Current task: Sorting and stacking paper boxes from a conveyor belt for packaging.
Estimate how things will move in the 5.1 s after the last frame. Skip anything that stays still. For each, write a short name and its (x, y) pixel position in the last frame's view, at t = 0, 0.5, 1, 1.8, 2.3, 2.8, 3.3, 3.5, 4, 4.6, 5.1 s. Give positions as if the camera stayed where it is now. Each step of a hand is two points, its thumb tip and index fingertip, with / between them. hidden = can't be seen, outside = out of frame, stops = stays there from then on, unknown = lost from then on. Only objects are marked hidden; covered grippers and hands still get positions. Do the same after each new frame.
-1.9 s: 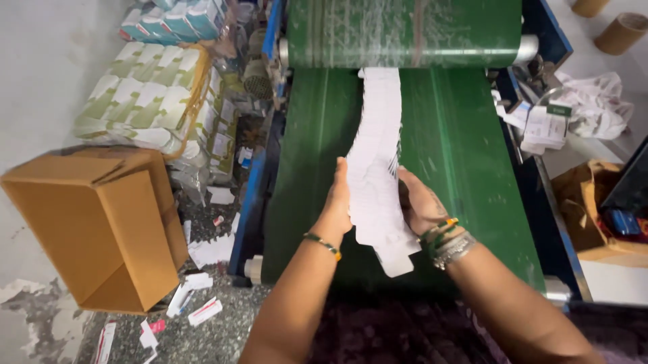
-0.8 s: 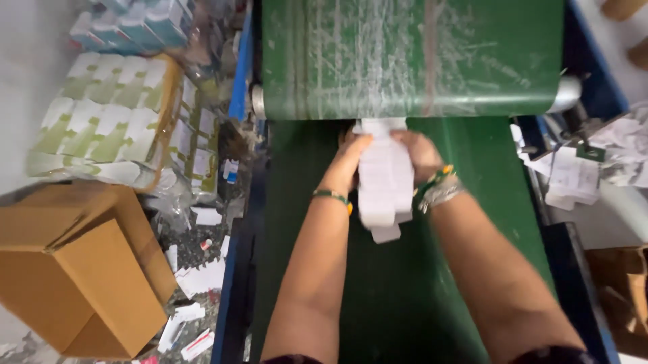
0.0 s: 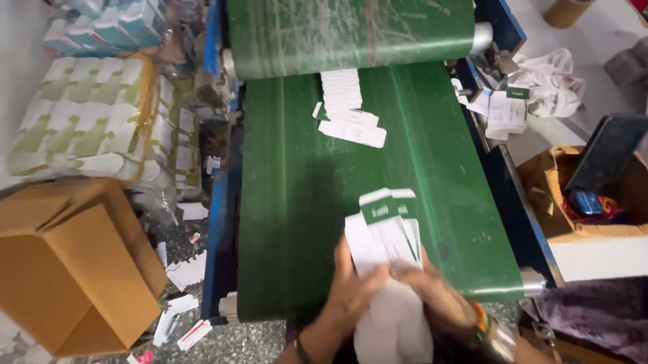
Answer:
first stack of flat white paper boxes: (388, 268) (404, 207) (422, 192) (358, 207) (364, 204) (364, 206) (371, 211) (373, 212) (370, 217) (369, 220) (370, 209)
red rubber band: hidden hidden hidden hidden hidden hidden hidden (383, 155) (382, 165) (384, 208) (416, 203)
left hand: (382, 267)/(358, 228) (382, 251)/(338, 159) (399, 237)/(389, 164) (366, 231)/(381, 166) (359, 228)/(367, 165) (357, 227)/(376, 163) (365, 233)/(380, 161) (367, 235)/(381, 163) (370, 239)/(380, 173) (377, 244)/(379, 206) (374, 226)/(400, 174)
right hand: (401, 269)/(391, 240) (388, 252)/(412, 192) (377, 241)/(375, 223) (396, 199)/(399, 165) (566, 204)/(567, 197) (523, 171)/(531, 170) (392, 161)/(392, 161) (393, 158)/(390, 158) (391, 170)/(388, 168) (390, 214)/(387, 214) (451, 210)/(445, 202)

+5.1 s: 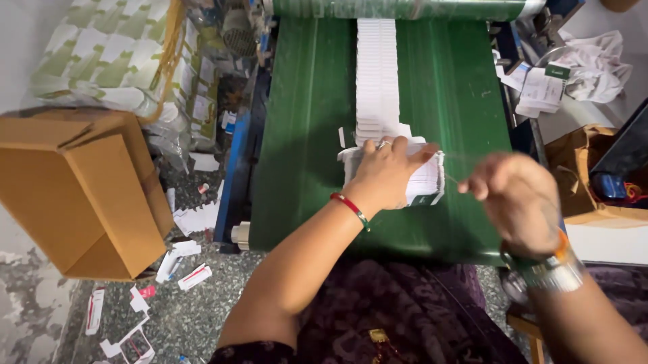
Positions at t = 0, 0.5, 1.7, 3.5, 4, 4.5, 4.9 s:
first stack of flat white paper boxes: (397, 176) (396, 175) (389, 188) hidden hidden hidden hidden
second stack of flat white paper boxes: (378, 83) (378, 83) (378, 83) (378, 83) (378, 83) (378, 83) (385, 149)
red rubber band: (449, 172) (426, 190) (353, 153) hidden hidden hidden hidden
left hand: (398, 194)/(435, 143) (412, 198)/(428, 123) (345, 181)/(343, 142) (299, 221)/(289, 199) (326, 197)/(323, 184) (351, 227)/(342, 210) (368, 186)/(355, 176)
right hand: (488, 180)/(484, 171) (416, 203)/(419, 137) (408, 219)/(397, 160) outside (441, 190)/(447, 159) (422, 242)/(425, 209) (420, 199)/(406, 189)

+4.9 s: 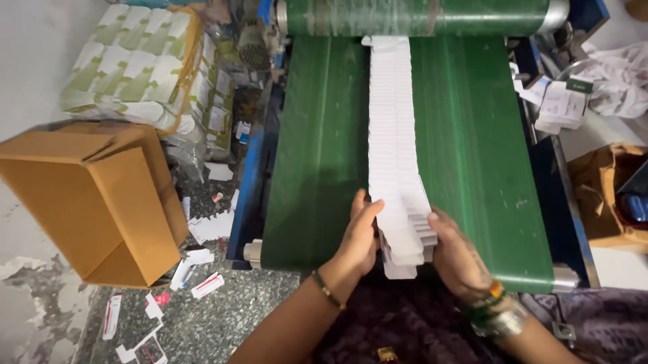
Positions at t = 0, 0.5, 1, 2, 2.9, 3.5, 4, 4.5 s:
second stack of flat white paper boxes: (395, 167) (391, 109) (389, 105) (412, 180) (423, 155) (427, 169) (423, 164) (405, 174)
left hand: (378, 205)/(364, 194) (368, 91)/(381, 95) (363, 73)/(389, 82) (400, 207)/(386, 175) (407, 200)/(380, 136) (401, 199)/(424, 141) (405, 201)/(427, 142) (394, 198)/(411, 143)
right hand: (431, 219)/(417, 208) (425, 101)/(392, 112) (406, 65)/(389, 77) (417, 176)/(401, 175) (418, 200)/(438, 145) (364, 313)/(346, 295) (445, 171)/(452, 136) (592, 215)/(595, 209)

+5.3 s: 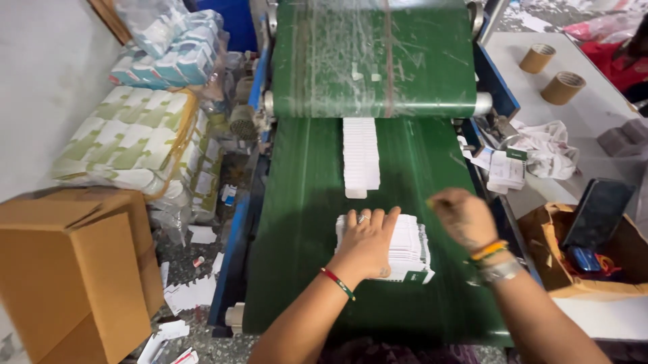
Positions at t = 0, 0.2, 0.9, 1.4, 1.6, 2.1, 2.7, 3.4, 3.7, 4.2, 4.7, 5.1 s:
second stack of flat white paper boxes: (388, 247) (387, 248) (387, 254) (392, 242) (390, 239) (381, 248) (371, 247) (355, 238) (358, 236) (354, 240) (362, 251) (359, 243)
yellow rubber band: (432, 202) (404, 204) (407, 226) (434, 202) (425, 230) (409, 234) (388, 238) (344, 214) (348, 210) hidden hidden hidden
left hand: (379, 264)/(393, 208) (382, 270)/(394, 204) (387, 275)/(400, 220) (383, 264)/(411, 206) (380, 265)/(402, 197) (395, 258)/(393, 201) (388, 246)/(391, 218) (310, 239)/(314, 209) (319, 239)/(330, 202) (318, 241)/(329, 212) (362, 288)/(364, 215) (348, 277)/(349, 217)
right hand: (435, 205)/(432, 200) (407, 206)/(406, 202) (445, 240)/(420, 234) (429, 210)/(417, 182) (419, 251)/(418, 202) (398, 269)/(393, 217) (384, 273)/(375, 225) (366, 272)/(357, 221) (372, 273)/(359, 223) (374, 274)/(359, 226) (377, 282)/(360, 233) (379, 277)/(388, 217)

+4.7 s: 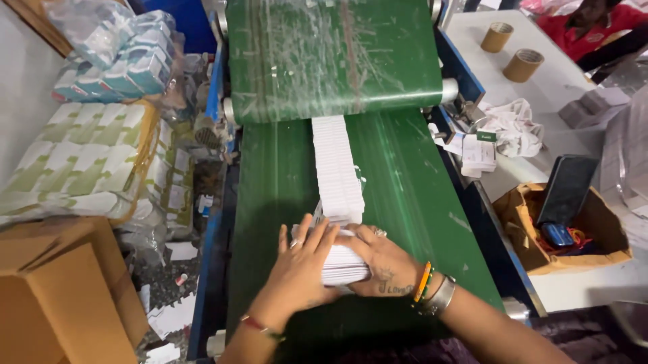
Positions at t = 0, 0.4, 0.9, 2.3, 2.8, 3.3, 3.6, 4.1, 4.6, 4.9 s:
second stack of flat white paper boxes: (335, 258) (332, 250) (329, 274) (621, 287) (612, 268) (585, 253) (554, 282) stops
third stack of flat white paper boxes: (336, 170) (336, 170) (336, 170) (335, 197) (337, 196) (334, 197) (330, 200) (328, 229) (330, 198) (327, 183)
left hand: (338, 295)/(334, 220) (324, 285)/(319, 224) (249, 267)/(242, 237) (368, 277)/(320, 223) (364, 274)/(322, 227) (362, 277)/(320, 229) (366, 287)/(318, 234) (294, 252)/(284, 247) (294, 194)/(324, 191) (306, 175)/(305, 171)
right hand: (353, 287)/(332, 239) (356, 281)/(360, 219) (400, 277)/(423, 167) (569, 301)/(641, 316) (549, 283)/(631, 300) (545, 266)/(612, 264) (561, 287)/(622, 292) (374, 242)/(357, 234) (358, 186)/(335, 191) (355, 152)/(332, 160)

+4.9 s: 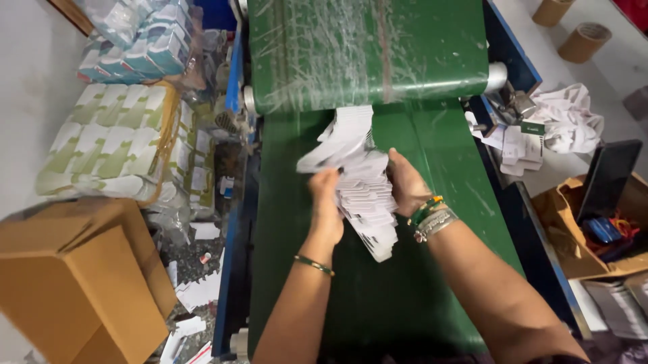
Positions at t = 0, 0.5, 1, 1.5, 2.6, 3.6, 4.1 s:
third stack of flat white paper boxes: (356, 182) (343, 156) (335, 155) (345, 163) (389, 281) (397, 292) (396, 315)
left hand: (333, 173)/(332, 167) (302, 140)/(291, 142) (320, 144)/(305, 121) (334, 139)/(319, 132) (396, 300)/(349, 262) (388, 295)/(382, 274) (379, 328)/(367, 302)
right hand: (389, 148)/(363, 156) (375, 123)/(356, 131) (358, 134)/(349, 137) (377, 130)/(358, 137) (415, 278)/(408, 269) (402, 313)/(392, 297) (405, 347)/(388, 320)

